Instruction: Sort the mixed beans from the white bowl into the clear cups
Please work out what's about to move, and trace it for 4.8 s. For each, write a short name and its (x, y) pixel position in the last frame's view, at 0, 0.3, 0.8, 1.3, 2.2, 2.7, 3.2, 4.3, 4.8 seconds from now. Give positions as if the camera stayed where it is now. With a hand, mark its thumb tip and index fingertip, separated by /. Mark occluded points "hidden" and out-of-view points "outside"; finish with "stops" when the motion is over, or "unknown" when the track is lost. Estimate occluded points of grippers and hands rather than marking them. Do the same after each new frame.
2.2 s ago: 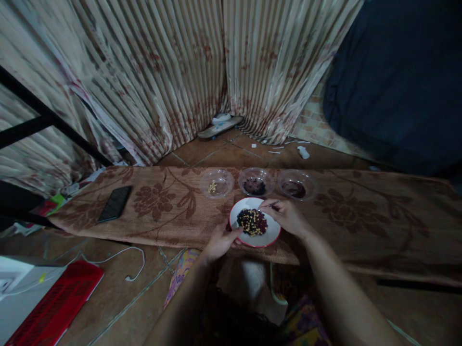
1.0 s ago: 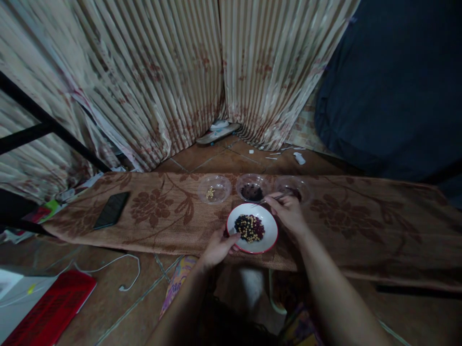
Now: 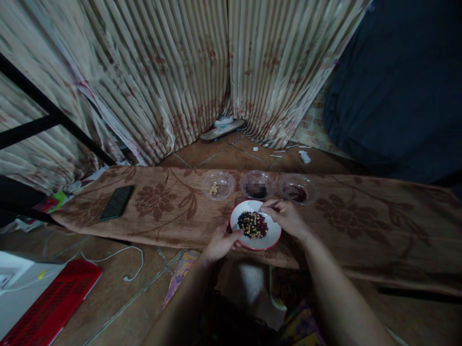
metal tweezers: (269, 207) (270, 207) (282, 189) (281, 194) (263, 208) (263, 208) (264, 207) (281, 201) (279, 206)
right hand: (262, 209)/(262, 214) (262, 209)/(262, 215) (278, 187)/(277, 191) (273, 192)/(273, 196) (256, 209)/(254, 211) (255, 209)/(254, 212) (256, 209)/(255, 213) (276, 198)/(274, 201) (275, 206)/(273, 209)

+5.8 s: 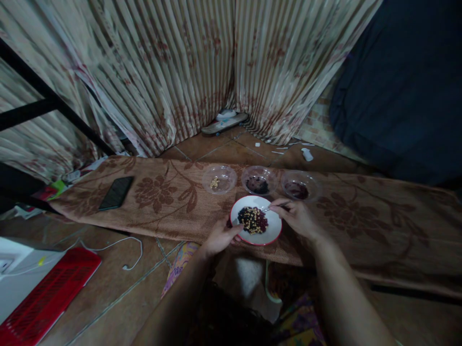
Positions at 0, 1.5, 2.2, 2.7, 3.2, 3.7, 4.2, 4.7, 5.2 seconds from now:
metal tweezers: (275, 206) (332, 187) (279, 206) (279, 206) (279, 206) (291, 196) (327, 188) (281, 204) (278, 205)
right hand: (271, 208)/(269, 211) (329, 182)/(325, 188) (276, 206)/(275, 211) (275, 207)/(274, 211) (276, 206)/(275, 210) (292, 195)/(289, 200) (326, 183)/(323, 192) (277, 204)/(276, 209) (273, 205)/(274, 210)

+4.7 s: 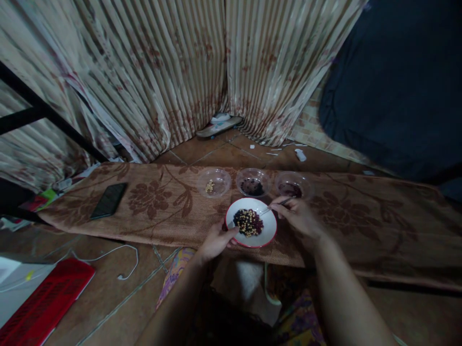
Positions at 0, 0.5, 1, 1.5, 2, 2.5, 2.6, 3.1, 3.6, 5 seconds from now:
metal tweezers: (274, 206) (271, 207) (271, 207) (271, 207) (271, 207) (286, 196) (302, 190) (316, 188) (271, 205) (272, 206)
right hand: (270, 206)/(270, 211) (267, 207)/(268, 212) (269, 207)/(269, 211) (268, 207)/(268, 212) (268, 207)/(269, 212) (285, 194)/(284, 201) (300, 188)/(298, 194) (312, 183)/(310, 190) (268, 206)/(266, 209) (268, 207)/(268, 211)

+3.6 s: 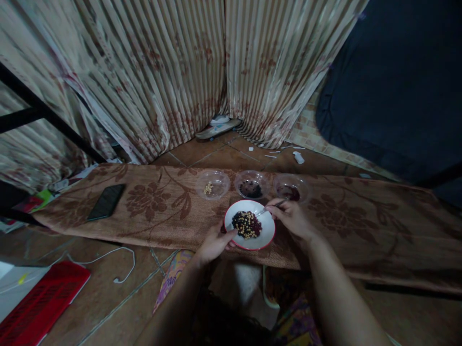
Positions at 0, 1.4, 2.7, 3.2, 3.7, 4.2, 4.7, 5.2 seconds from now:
metal tweezers: (270, 207) (271, 208) (309, 190) (281, 195) (283, 196) (284, 196) (302, 195) (293, 198)
right hand: (266, 208)/(265, 212) (266, 209)/(267, 213) (306, 188)/(303, 192) (275, 195)/(275, 196) (277, 195)/(279, 197) (278, 194)/(279, 197) (296, 190)/(296, 194) (287, 196)/(286, 198)

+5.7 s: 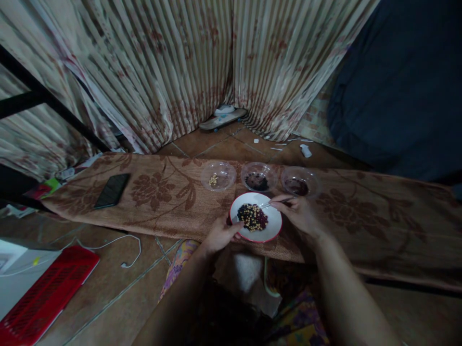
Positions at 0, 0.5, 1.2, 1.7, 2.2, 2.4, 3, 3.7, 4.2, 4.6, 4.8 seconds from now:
metal tweezers: (274, 202) (274, 203) (326, 184) (307, 191) (276, 202) stops
right hand: (272, 204)/(269, 206) (270, 205)/(268, 207) (323, 182)/(319, 187) (301, 190)/(298, 194) (273, 203)/(271, 206) (272, 204)/(270, 207) (272, 204)/(271, 207) (277, 200)/(275, 203) (275, 204)/(274, 208) stops

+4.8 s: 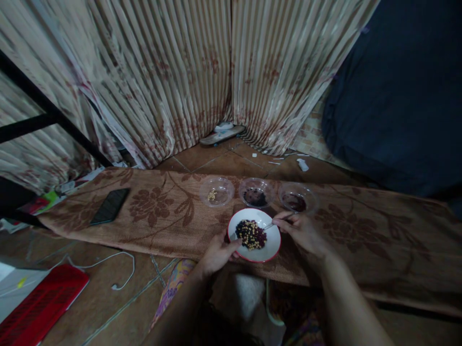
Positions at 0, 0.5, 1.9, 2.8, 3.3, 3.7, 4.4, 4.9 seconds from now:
metal tweezers: (277, 221) (278, 218) (280, 223) (282, 220) (328, 202) (309, 206) (275, 221) (274, 223)
right hand: (274, 220)/(272, 225) (276, 217)/(274, 220) (277, 222)/(277, 227) (279, 218)/(279, 224) (325, 197)/(325, 202) (305, 203)/(305, 206) (272, 223)/(271, 223) (270, 225)/(269, 227)

